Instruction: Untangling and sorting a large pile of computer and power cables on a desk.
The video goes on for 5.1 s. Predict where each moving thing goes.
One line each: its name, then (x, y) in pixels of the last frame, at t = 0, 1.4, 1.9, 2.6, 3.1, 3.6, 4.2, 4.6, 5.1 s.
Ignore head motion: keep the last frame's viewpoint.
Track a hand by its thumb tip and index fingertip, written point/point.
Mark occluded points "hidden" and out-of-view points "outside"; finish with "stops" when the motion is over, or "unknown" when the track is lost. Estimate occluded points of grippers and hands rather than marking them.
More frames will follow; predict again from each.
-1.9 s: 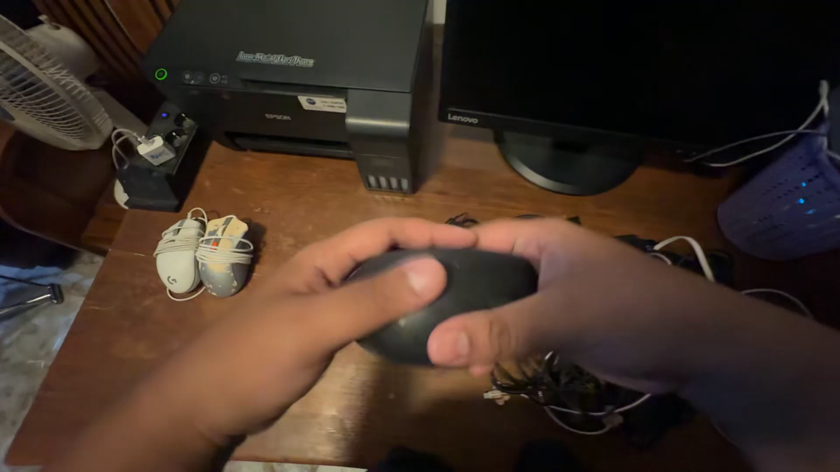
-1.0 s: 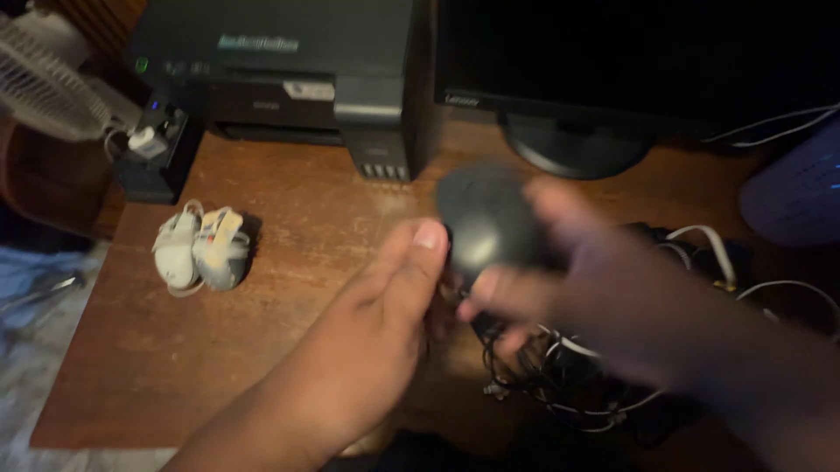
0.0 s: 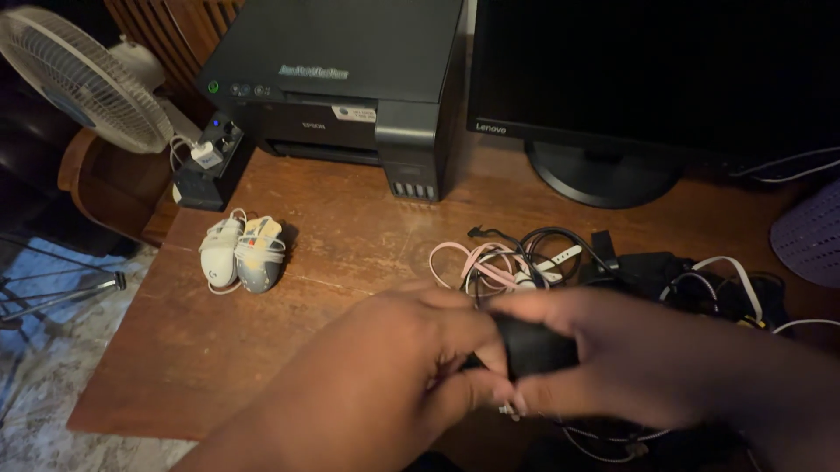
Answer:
black wired mouse: (525, 347) (518, 239) (509, 291) (516, 365) (537, 253) (520, 301) (545, 387) (628, 242) (600, 244)
left hand: (502, 405)/(488, 388) (465, 298)/(491, 300) (484, 367)/(496, 350) (470, 270)/(488, 270) (501, 321)/(490, 370) (499, 378)/(462, 385) (475, 288)/(467, 281) (410, 318)/(431, 315) (354, 379)/(362, 378)
right hand: (518, 412)/(498, 369) (502, 280)/(503, 223) (504, 341)/(472, 256) (537, 422)/(490, 318) (530, 278)/(527, 222) (516, 341)/(493, 286) (594, 410)/(516, 353) (693, 211)/(572, 191) (646, 208)/(588, 235)

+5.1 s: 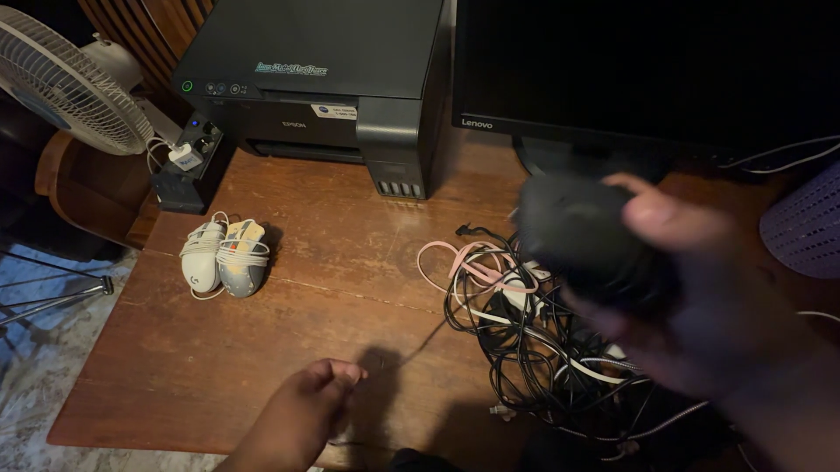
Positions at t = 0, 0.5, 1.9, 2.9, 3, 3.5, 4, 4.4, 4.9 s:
black wired mouse: (597, 246) (516, 283) (528, 268) (528, 337) (537, 336) (531, 337) (543, 369) (550, 398) (568, 362)
left hand: (350, 383)/(359, 383) (473, 276)/(516, 237) (486, 303)/(496, 280) (481, 388)/(478, 379) (489, 392)/(488, 373) (540, 395)/(505, 313) (558, 392)/(502, 331) (544, 338)/(537, 335) (502, 293)/(536, 288)
right hand: (644, 212)/(585, 239) (544, 257)/(517, 234) (516, 325)/(514, 234) (516, 388)/(487, 316) (526, 395)/(497, 319) (551, 378)/(522, 302) (581, 456)/(517, 327) (596, 470)/(504, 324) (615, 330)/(544, 298)

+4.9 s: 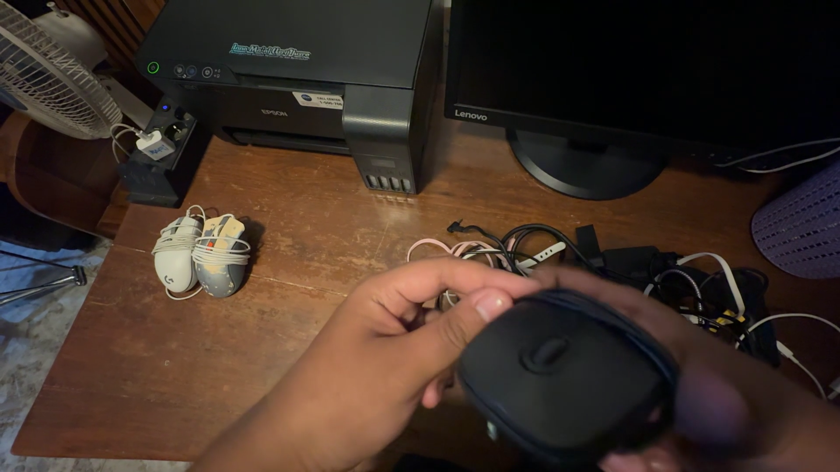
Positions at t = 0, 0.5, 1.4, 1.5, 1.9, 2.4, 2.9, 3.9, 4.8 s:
black wired mouse: (567, 374) (541, 291) (557, 256) (555, 264) (527, 318) (528, 379) (539, 406) (527, 270) (522, 291)
left hand: (499, 304)/(535, 298) (458, 305)/(486, 286) (482, 355)/(495, 341) (485, 352)/(489, 347) (498, 399)/(483, 407) (509, 415)/(491, 416) (523, 396)/(504, 376) (474, 320)/(486, 328) (499, 314)/(498, 324)
right hand: (617, 341)/(538, 300) (629, 322)/(528, 235) (550, 288)/(547, 214) (536, 308)/(538, 226) (520, 369)/(497, 278) (524, 455)/(484, 358) outside/(505, 327) (504, 333)/(520, 219) (495, 365)/(520, 226)

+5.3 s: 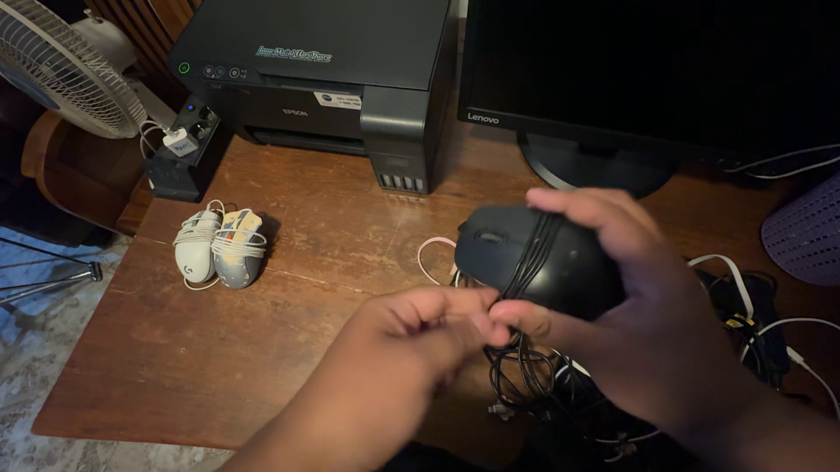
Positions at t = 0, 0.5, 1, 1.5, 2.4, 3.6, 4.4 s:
black wired mouse: (538, 262) (499, 349) (493, 381) (513, 313) (518, 301) (509, 318) (502, 310)
left hand: (486, 307)/(508, 322) (459, 358)/(471, 352) (450, 328)/(449, 316) (430, 283)/(462, 256) (504, 311)/(507, 277) (510, 334)/(489, 287) (509, 347)/(471, 283)
right hand: (511, 319)/(537, 200) (500, 428)/(467, 303) (529, 471)/(461, 304) (584, 331)/(491, 266) (554, 351)/(493, 246) (501, 392)/(493, 284) (490, 370)/(499, 276)

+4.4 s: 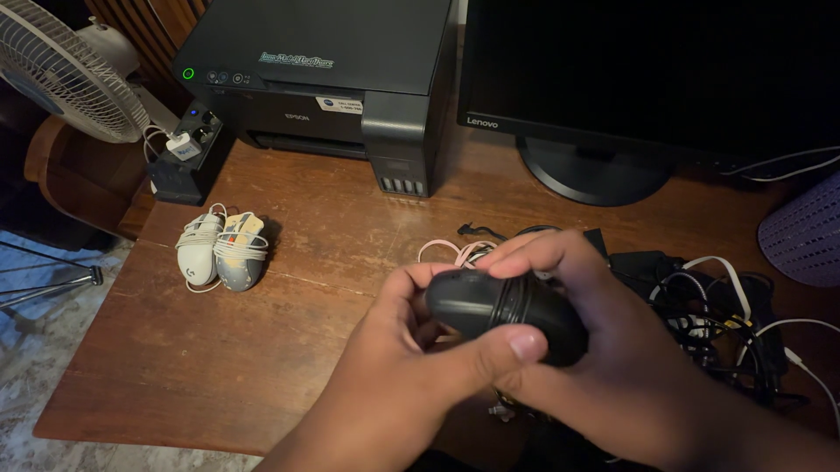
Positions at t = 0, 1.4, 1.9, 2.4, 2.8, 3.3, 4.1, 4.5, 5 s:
black wired mouse: (507, 312) (478, 297) (402, 322) (309, 295) (242, 266) (191, 242) (195, 266) (203, 271) (197, 274)
left hand: (514, 348)/(475, 285) (480, 315)/(465, 270) (399, 363)/(417, 312) (297, 321)/(311, 299) (237, 274)/(245, 261) (181, 230)/(200, 234) (191, 257)/(197, 261) (196, 259)/(183, 256) (181, 266)/(178, 256)
right hand: (495, 372)/(503, 278) (474, 360)/(478, 262) (415, 395)/(406, 276) (300, 352)/(318, 272) (232, 299)/(268, 225) (189, 279)/(222, 228) (304, 253)/(312, 244) (305, 288)/(319, 264) (302, 285)/(310, 267)

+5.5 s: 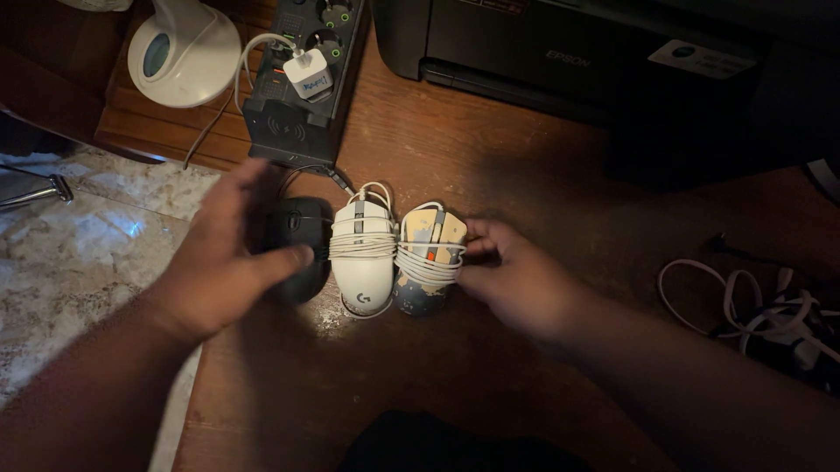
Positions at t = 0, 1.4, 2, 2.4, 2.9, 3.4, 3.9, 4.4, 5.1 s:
black wired mouse: (297, 249) (326, 252) (513, 269) (673, 296) (703, 378) (704, 387) (620, 375) (826, 429) (655, 375)
left hand: (303, 251)/(258, 164) (319, 266)/(343, 205) (546, 281)/(547, 223) (822, 277)/(740, 204) (664, 223)/(640, 274) (634, 202)/(651, 288) (551, 260)/(588, 292) outside outside/(608, 207)
right hand: (459, 276)/(461, 228) (390, 240)/(381, 159) (554, 258)/(537, 202) (728, 256)/(684, 232) outside/(804, 359) outside (803, 384)/(775, 321) outside (794, 313)/(741, 299)

